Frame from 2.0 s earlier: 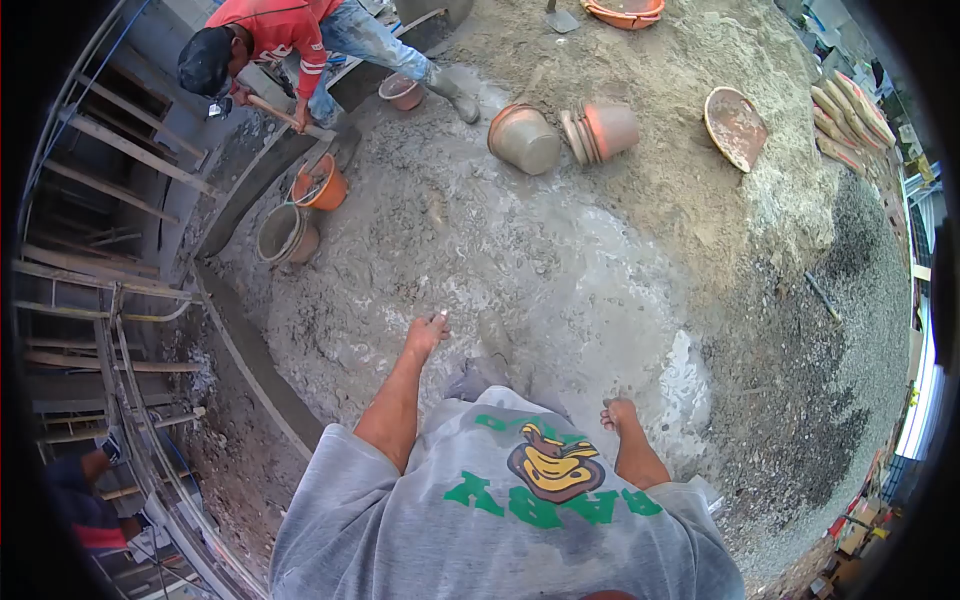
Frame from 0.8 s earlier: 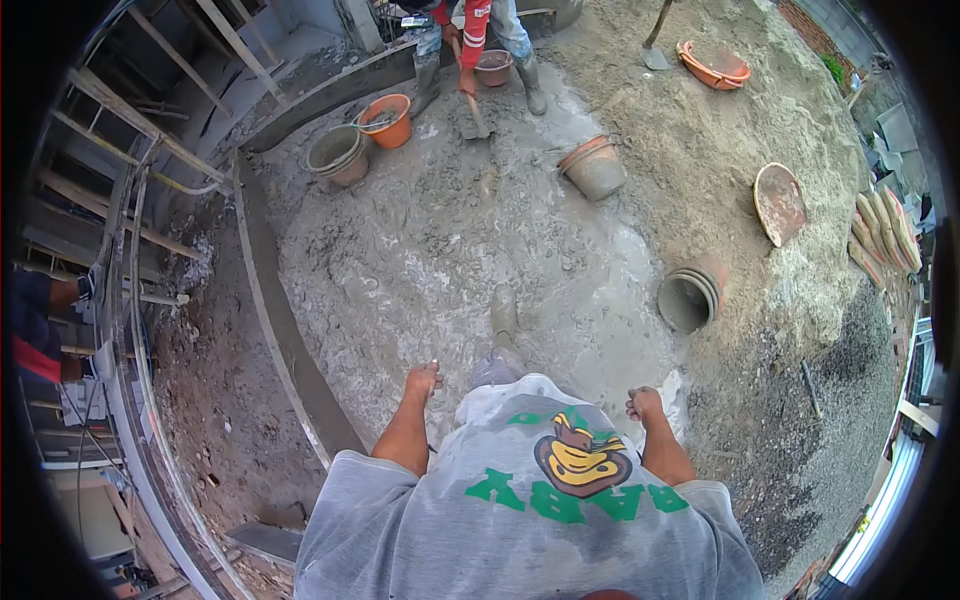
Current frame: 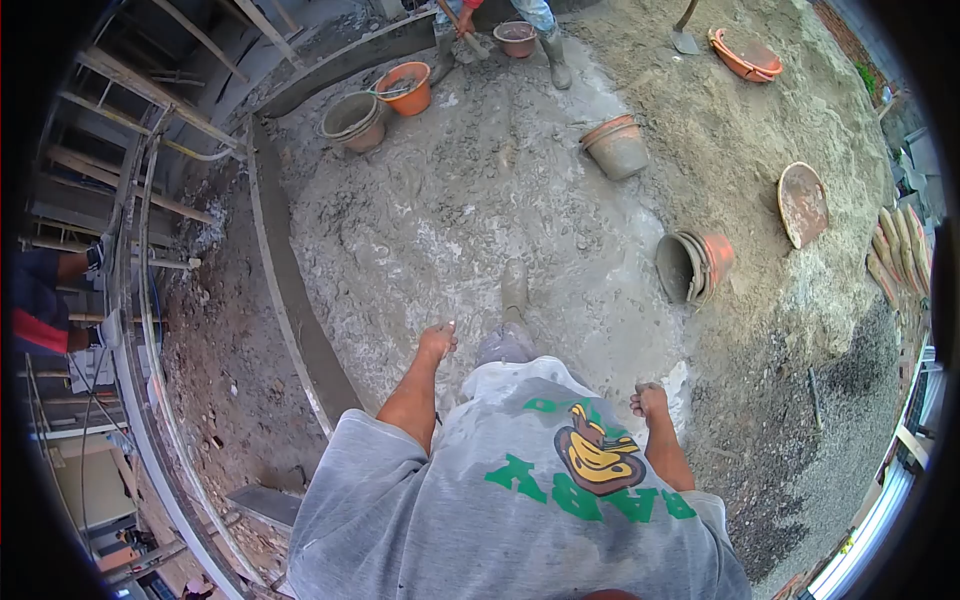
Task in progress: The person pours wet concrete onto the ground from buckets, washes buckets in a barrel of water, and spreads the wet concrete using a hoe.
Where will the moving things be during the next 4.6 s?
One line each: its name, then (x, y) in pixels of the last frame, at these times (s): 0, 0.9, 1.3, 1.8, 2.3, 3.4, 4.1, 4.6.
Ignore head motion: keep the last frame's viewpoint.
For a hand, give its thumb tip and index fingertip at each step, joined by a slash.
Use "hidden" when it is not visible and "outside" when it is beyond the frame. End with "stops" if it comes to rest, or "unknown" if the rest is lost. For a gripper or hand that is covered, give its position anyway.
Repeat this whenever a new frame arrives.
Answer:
left hand: (453, 322)/(452, 329) (449, 334)/(451, 341) (445, 313)/(445, 324) (515, 186)/(511, 200) (567, 161)/(565, 174) (617, 33)/(617, 41) (646, 110)/(652, 117) (619, 101)/(613, 111)
right hand: (637, 388)/(637, 389) (647, 388)/(647, 389) (656, 321)/(655, 323) (690, 294)/(689, 297) (739, 237)/(739, 243) (744, 77)/(743, 81) (698, 22)/(699, 25) (717, 71)/(719, 74)

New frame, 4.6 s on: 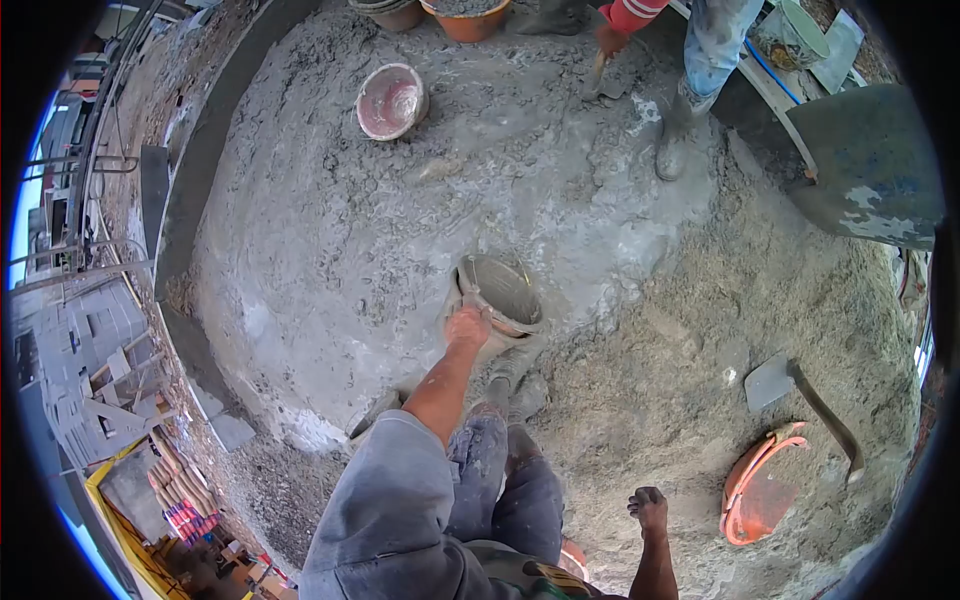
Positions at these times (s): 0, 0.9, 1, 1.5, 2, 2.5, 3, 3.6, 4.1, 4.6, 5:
orange bucket with yellow wire handle: (499, 295) (448, 277) (448, 267) (715, 305) (911, 275) hidden hidden hidden hidden hidden hidden
left hand: (489, 311)/(473, 303) (441, 309)/(431, 309) (468, 313)/(457, 319) (851, 389)/(803, 401) unknown
right hand: (639, 491)/(636, 492) (654, 461)/(650, 462) (663, 444)/(663, 441) (824, 380)/(800, 379) unknown

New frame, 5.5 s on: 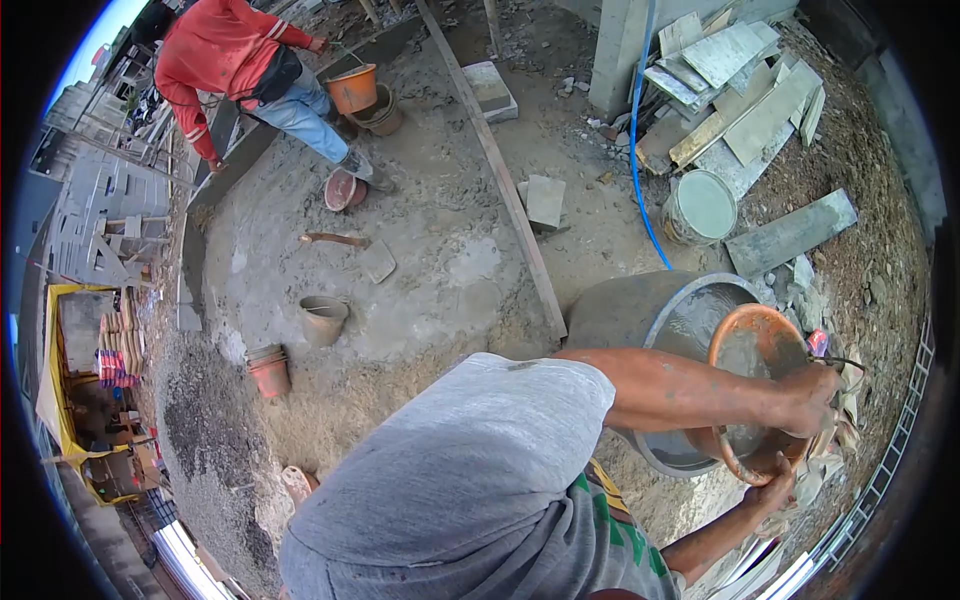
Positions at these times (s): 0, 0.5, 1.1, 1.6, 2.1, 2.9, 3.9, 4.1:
orange bucket with yellow wire handle: (754, 393) (543, 224) (442, 169) (387, 135) (332, 119) (361, 109) (378, 140) (357, 122)
left hand: (828, 419)/(830, 410) (655, 212)/(661, 202) (444, 142)/(444, 146) (374, 114)/(380, 122) (311, 107)/(314, 112) (358, 93)/(361, 99) (357, 135)/(361, 140) (337, 112)/(341, 117)
right hand: (782, 459)/(786, 447) (705, 300)/(709, 290) (494, 184)/(499, 186) (415, 136)/(419, 136) (330, 113)/(336, 113) (388, 118)/(391, 120) (372, 131)/(374, 130) (360, 113)/(362, 113)

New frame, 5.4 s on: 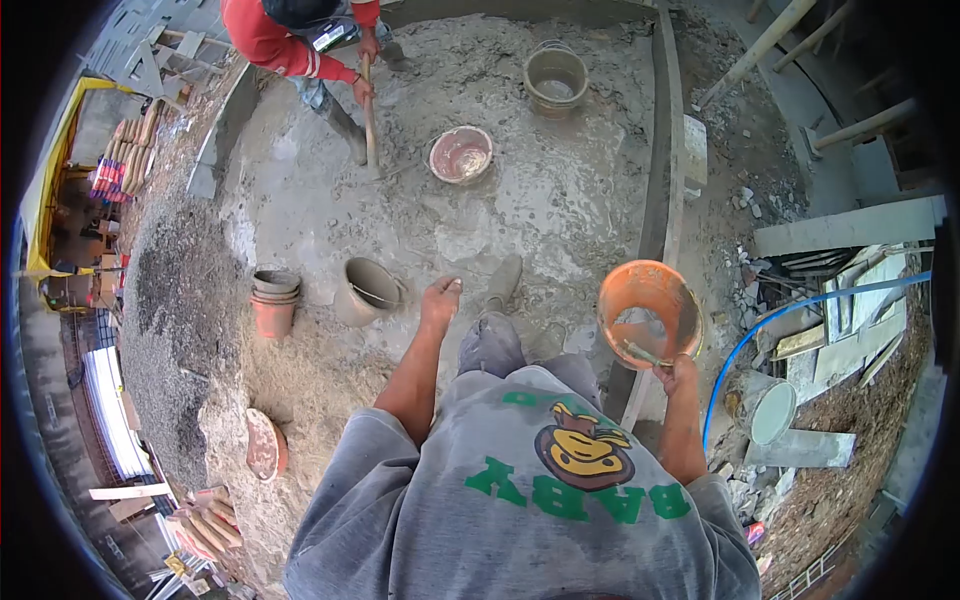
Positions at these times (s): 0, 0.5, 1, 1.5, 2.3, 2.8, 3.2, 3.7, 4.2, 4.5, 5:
orange bucket with yellow wire handle: (648, 313) (633, 331) (634, 351) (581, 383) (531, 379) stops
grey cement-coated bucket: (555, 81) (555, 81) (555, 81) (555, 81) (555, 81) (555, 81) (555, 81) (558, 91) (548, 130) (503, 139) (348, 232)
left hand: (458, 283)/(460, 286) (435, 304)/(434, 301) (349, 295)/(353, 295) (373, 216)/(375, 212) (337, 286)/(340, 287) (365, 259)/(368, 263) (462, 120)/(465, 127) (452, 124)/(452, 133) (448, 106)/(450, 117) (397, 183)/(401, 192) (387, 320)/(396, 321)
right hand: (673, 354)/(669, 349) (648, 372)/(644, 366) (642, 387)/(637, 387) (603, 415)/(595, 416) (598, 367)/(601, 368) (584, 223)/(590, 219) (557, 99)/(558, 120) (569, 106)/(571, 113) (579, 124)/(588, 128) (531, 118)/(541, 113) (341, 204)/(352, 193)

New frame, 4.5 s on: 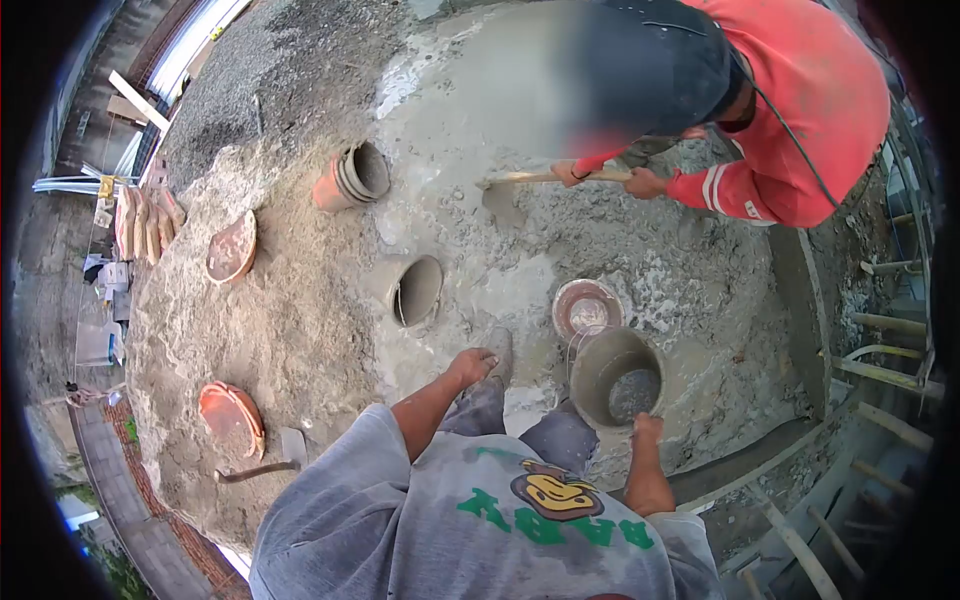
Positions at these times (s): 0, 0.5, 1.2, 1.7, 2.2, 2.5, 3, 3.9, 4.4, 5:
grey cement-coated bucket: (617, 379) (446, 248) (365, 213) stops
left hand: (496, 360)/(493, 358) (374, 398)/(380, 402) (397, 308)/(402, 312) (438, 328)/(437, 335) (415, 313)/(418, 317) (410, 315)/(412, 322) (421, 306)/(421, 312) (488, 259)/(484, 265) (539, 200)/(536, 204) (481, 157)/(477, 161)
right hand: (641, 419)/(652, 421) (455, 269)/(476, 265) (638, 399)/(645, 401) (589, 471)/(588, 471) (594, 462)/(593, 460) (595, 457)/(589, 459) (588, 446)/(587, 447) (614, 419)/(617, 414) (578, 415)/(579, 410) (516, 344)/(514, 344)

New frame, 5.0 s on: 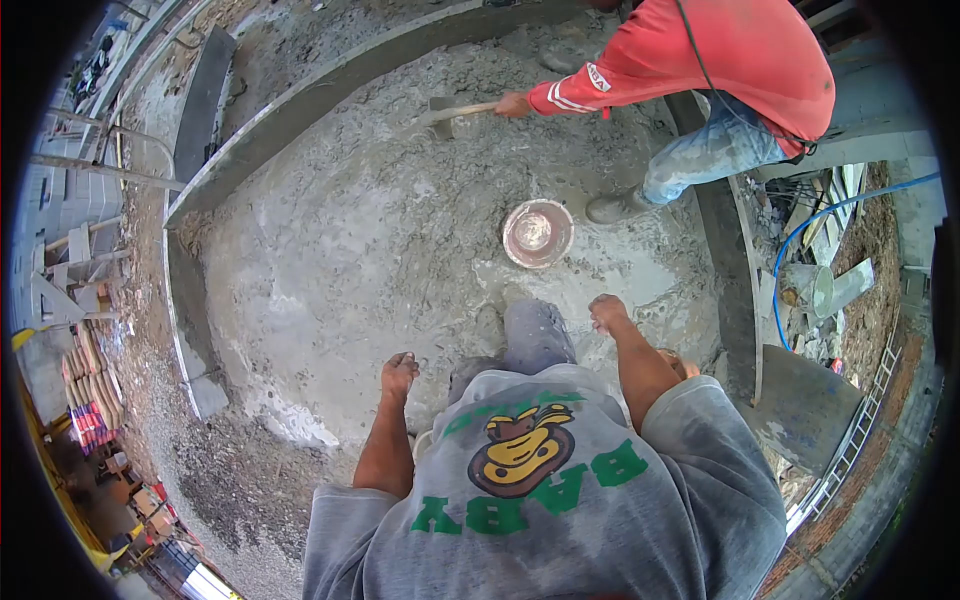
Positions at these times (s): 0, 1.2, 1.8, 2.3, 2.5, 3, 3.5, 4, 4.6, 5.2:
small pink bucket: (537, 234) (530, 236) (495, 217) (460, 334) (425, 295) (278, 191) (251, 250) (293, 233) (278, 223) (279, 245)
left hand: (410, 352)/(413, 355) (383, 285)/(387, 290) (294, 217)/(300, 220) (299, 222)/(304, 226) (354, 252)/(363, 255) (258, 195)/(261, 202) (233, 235)/(237, 235) (264, 223)/(268, 225) (259, 220)/(262, 223) (260, 235)/(262, 237)
right hand: (592, 309)/(590, 310) (539, 215)/(542, 218) (501, 230)/(502, 233) (441, 308)/(450, 302) (378, 281)/(397, 275) (386, 335)/(395, 328) (402, 353)/(405, 347) (418, 378)/(421, 370) (415, 375)/(418, 371) (404, 358)/(411, 347)

